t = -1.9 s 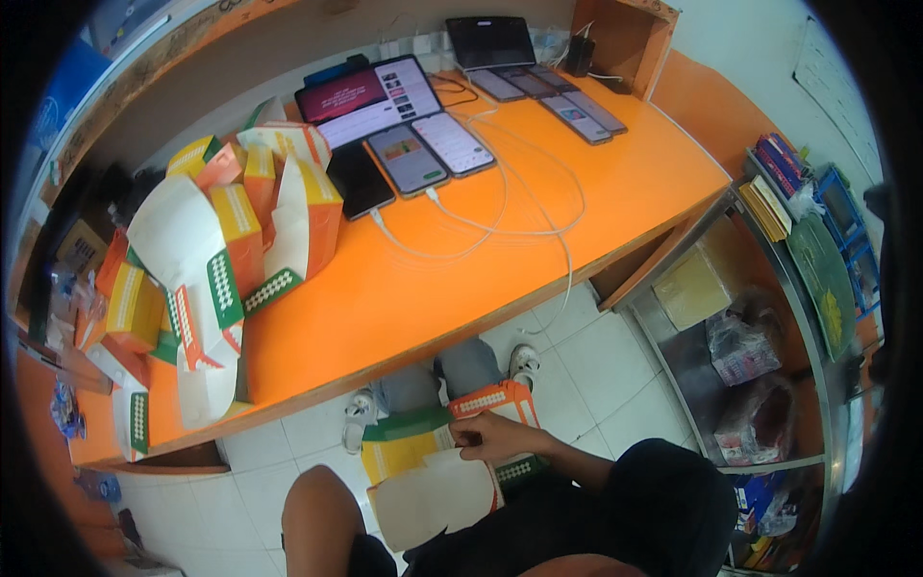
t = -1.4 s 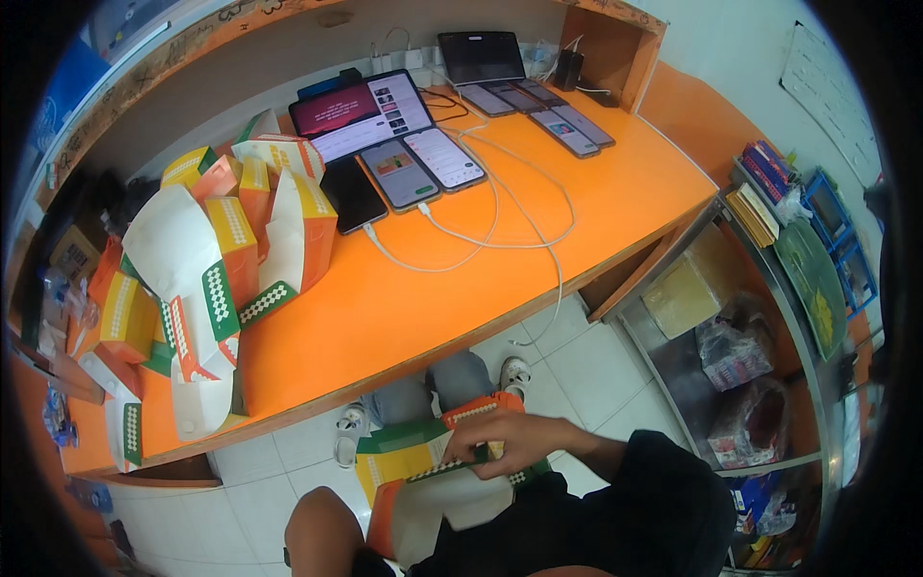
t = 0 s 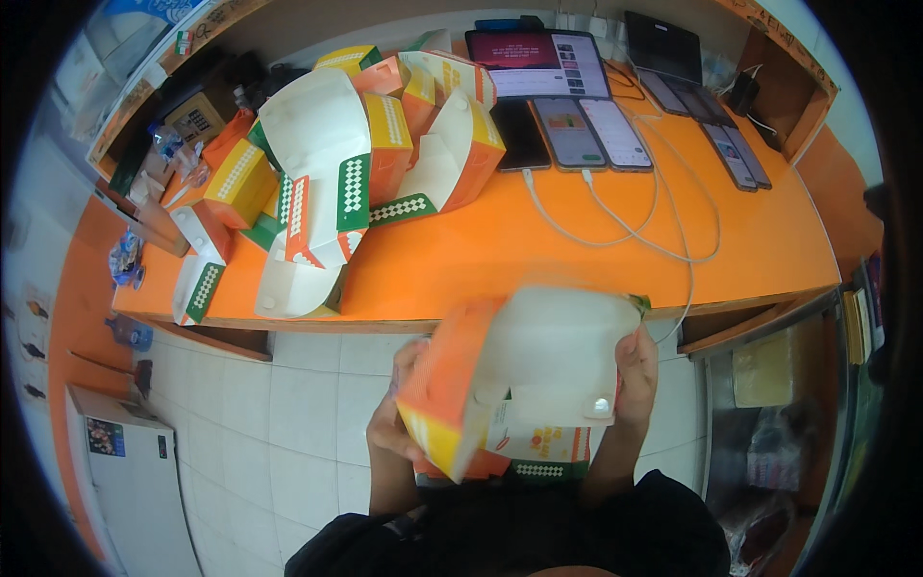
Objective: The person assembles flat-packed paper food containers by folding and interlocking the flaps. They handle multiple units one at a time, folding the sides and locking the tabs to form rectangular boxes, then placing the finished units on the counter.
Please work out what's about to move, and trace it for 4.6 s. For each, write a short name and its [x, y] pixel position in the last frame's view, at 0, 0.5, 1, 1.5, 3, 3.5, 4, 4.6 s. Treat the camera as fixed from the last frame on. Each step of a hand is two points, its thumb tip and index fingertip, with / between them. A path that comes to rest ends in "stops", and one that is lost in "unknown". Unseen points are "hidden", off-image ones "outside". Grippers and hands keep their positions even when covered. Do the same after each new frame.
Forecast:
orange, yellow and green paper food box: [516, 369] [504, 454] [495, 437] [483, 457] [469, 442] [477, 436] [501, 445] [471, 444]
left hand: [399, 436]/[423, 344] [513, 396]/[531, 368] [444, 388]/[444, 394] [425, 409]/[437, 403] [451, 394]/[422, 380] [485, 412]/[490, 381] [529, 410]/[531, 383] [450, 387]/[435, 387]
right hand: [627, 340]/[599, 314] [514, 425]/[512, 393] [538, 378]/[526, 367] [486, 384]/[489, 389] [476, 362]/[495, 357] [536, 368]/[555, 363] [585, 387]/[572, 383] [486, 395]/[484, 384]

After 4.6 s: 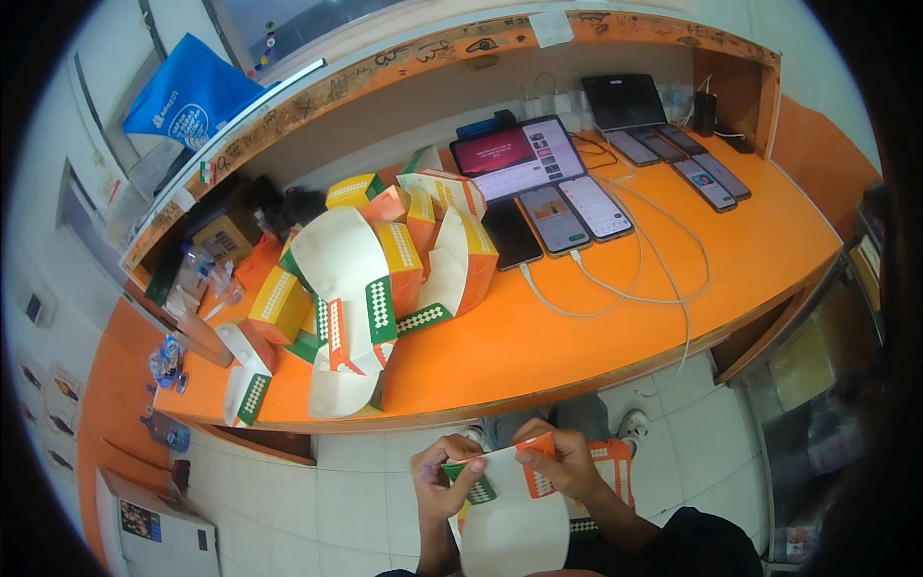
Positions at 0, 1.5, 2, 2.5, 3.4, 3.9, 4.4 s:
orange, yellow and green paper food box: [509, 505] [500, 500] [463, 478] [326, 507] [268, 386] stops
orange, yellow and green paper food box: hidden hidden hidden [457, 480] [530, 492] [540, 490] [538, 497]
left hand: [483, 459]/[471, 461] [463, 521]/[504, 446] [432, 482]/[480, 439] [373, 512]/[395, 485] [257, 394]/[276, 414] [242, 432]/[248, 441] [491, 492]/[460, 474]
right hand: [516, 461]/[514, 453] [582, 448]/[558, 416] [526, 469]/[499, 464] [493, 508]/[477, 474] [620, 428]/[613, 427] [616, 432]/[610, 429] [561, 452]/[554, 444]

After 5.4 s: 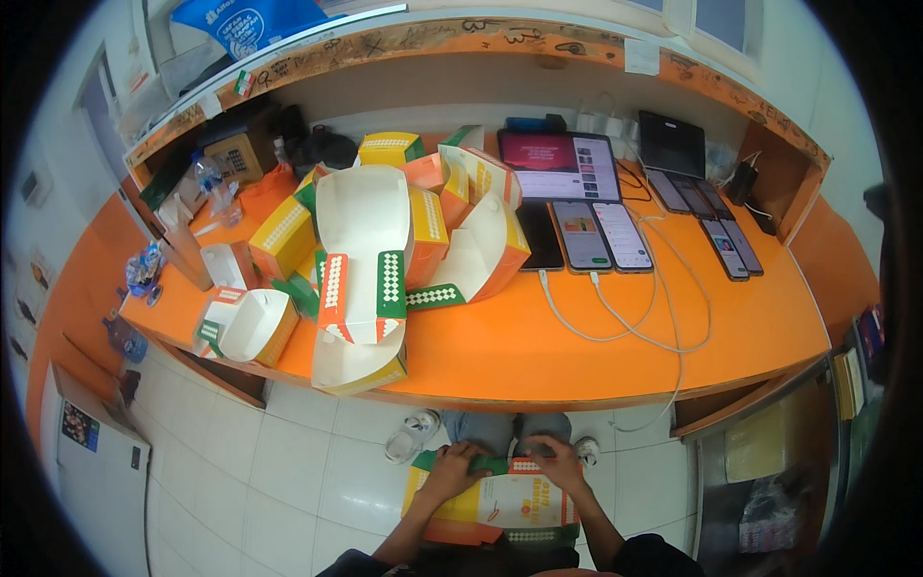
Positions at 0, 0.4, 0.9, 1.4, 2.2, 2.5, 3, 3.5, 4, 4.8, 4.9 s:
orange, yellow and green paper food box: [493, 499] [491, 498] [486, 500] [493, 502] [492, 535] [479, 548] [471, 559] outside [474, 550] [474, 514] [475, 512]
left hand: [489, 473]/[484, 454] [482, 468]/[479, 459] [479, 462]/[478, 458] [469, 463]/[459, 456] [462, 505]/[450, 485] [434, 516]/[413, 497] [415, 527]/[403, 510] [405, 568]/[400, 552] [405, 538]/[390, 532] [459, 492]/[434, 459] [456, 487]/[436, 453]
right hand: [526, 455]/[529, 439] [543, 473]/[546, 456] [534, 469]/[537, 456] [531, 470]/[542, 470] [511, 509]/[515, 492] [498, 523]/[502, 508] [503, 532]/[506, 523] outside/[551, 566] [522, 572]/[518, 563] [441, 539]/[445, 532] [437, 537]/[440, 526]

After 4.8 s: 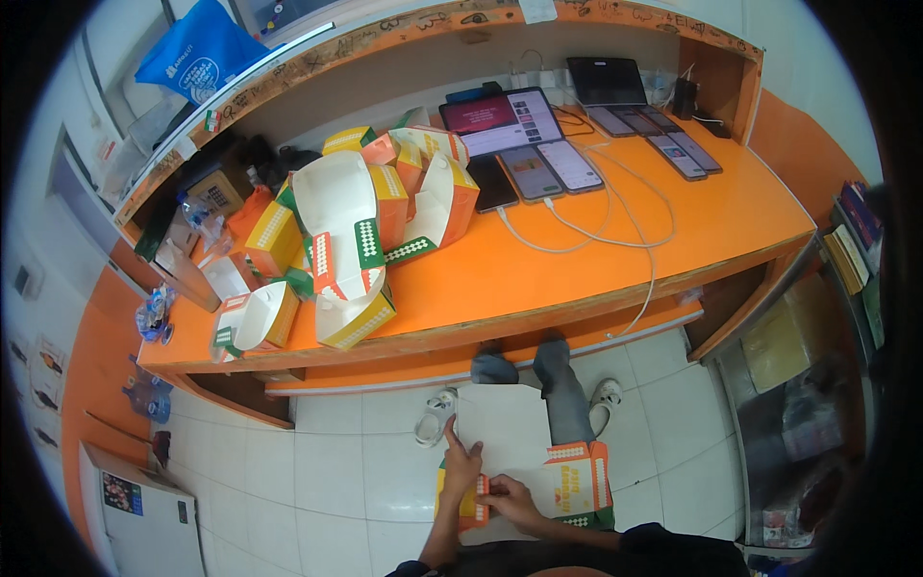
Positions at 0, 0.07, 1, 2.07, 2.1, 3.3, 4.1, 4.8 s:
orange, yellow and green paper food box: [505, 464] [506, 462] [505, 481] [511, 489] [511, 488] [519, 479] stops
left hand: [485, 444]/[454, 418] [481, 441]/[455, 412] [479, 405]/[481, 403] [494, 440]/[463, 429] [494, 441]/[464, 430] [510, 435]/[508, 420] [504, 418]/[499, 402] [478, 406]/[484, 413]
right hand: [478, 496]/[482, 489] [473, 493]/[475, 483] [513, 405]/[509, 408] [534, 433]/[547, 410] [535, 434]/[548, 411] [512, 419]/[518, 405] [520, 403]/[525, 408] [570, 408]/[556, 409]

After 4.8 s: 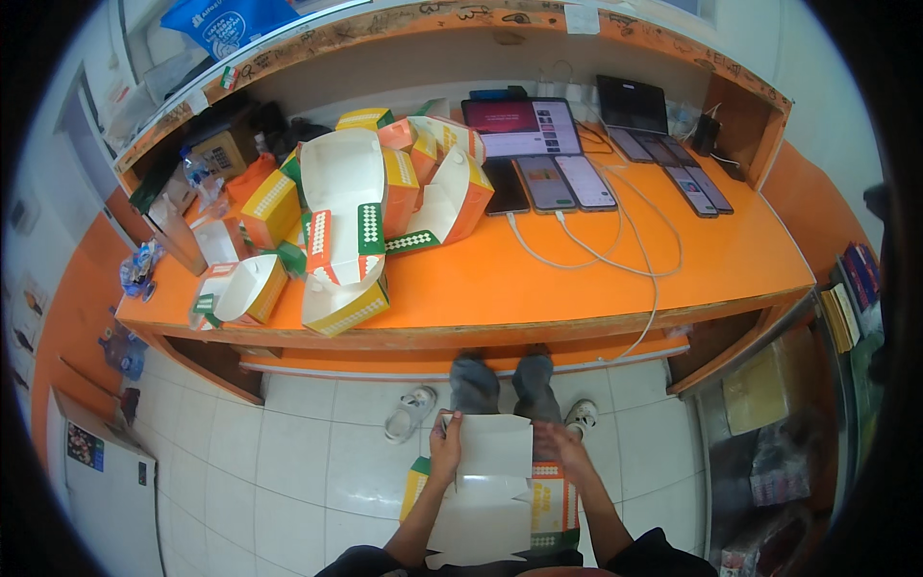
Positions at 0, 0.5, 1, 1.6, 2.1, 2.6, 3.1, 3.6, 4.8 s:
orange, yellow and green paper food box: [486, 488] [484, 484] [492, 488] [490, 489] [492, 494] [499, 487] [513, 482] [495, 478] [489, 485]
left hand: [456, 411]/[461, 419] [448, 406]/[458, 405] [484, 423]/[466, 414] [494, 439]/[477, 420] [492, 464]/[484, 430] [500, 488]/[493, 438] [508, 454]/[477, 437] [502, 450]/[478, 434] [504, 465]/[478, 434]
right hand: [549, 426]/[534, 425] [524, 476]/[512, 440] [492, 470]/[503, 447] [481, 486]/[516, 443] [516, 458]/[516, 450] [532, 456]/[537, 445] [522, 462]/[530, 462] [525, 467]/[517, 457] [515, 456]/[512, 453]

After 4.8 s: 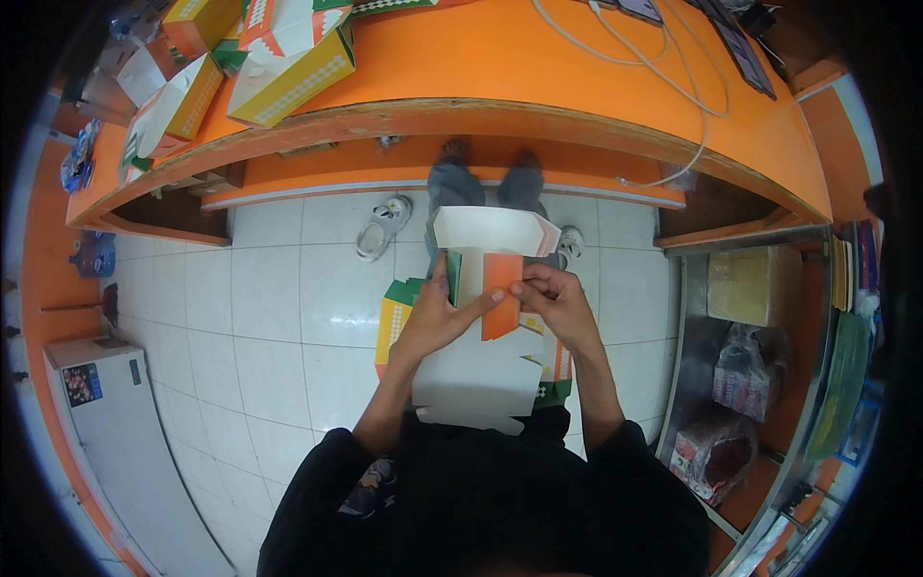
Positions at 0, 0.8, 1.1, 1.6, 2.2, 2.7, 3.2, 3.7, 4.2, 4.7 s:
left hand: [502, 298]/[467, 254] [498, 305]/[464, 258] [506, 319]/[472, 263] [515, 328]/[491, 265] [433, 254]/[457, 242] [461, 229]/[475, 233] [478, 265]/[474, 240] [451, 259]/[451, 247] [446, 245]/[463, 238] [479, 268]/[479, 248]
right hand: [513, 285]/[508, 281] [498, 294]/[514, 299] [551, 292]/[543, 241] [540, 271]/[543, 245] [536, 240]/[531, 224] [529, 253]/[523, 238] [542, 253]/[544, 220] [538, 274]/[526, 258] [532, 278]/[514, 269] [511, 273]/[518, 262]

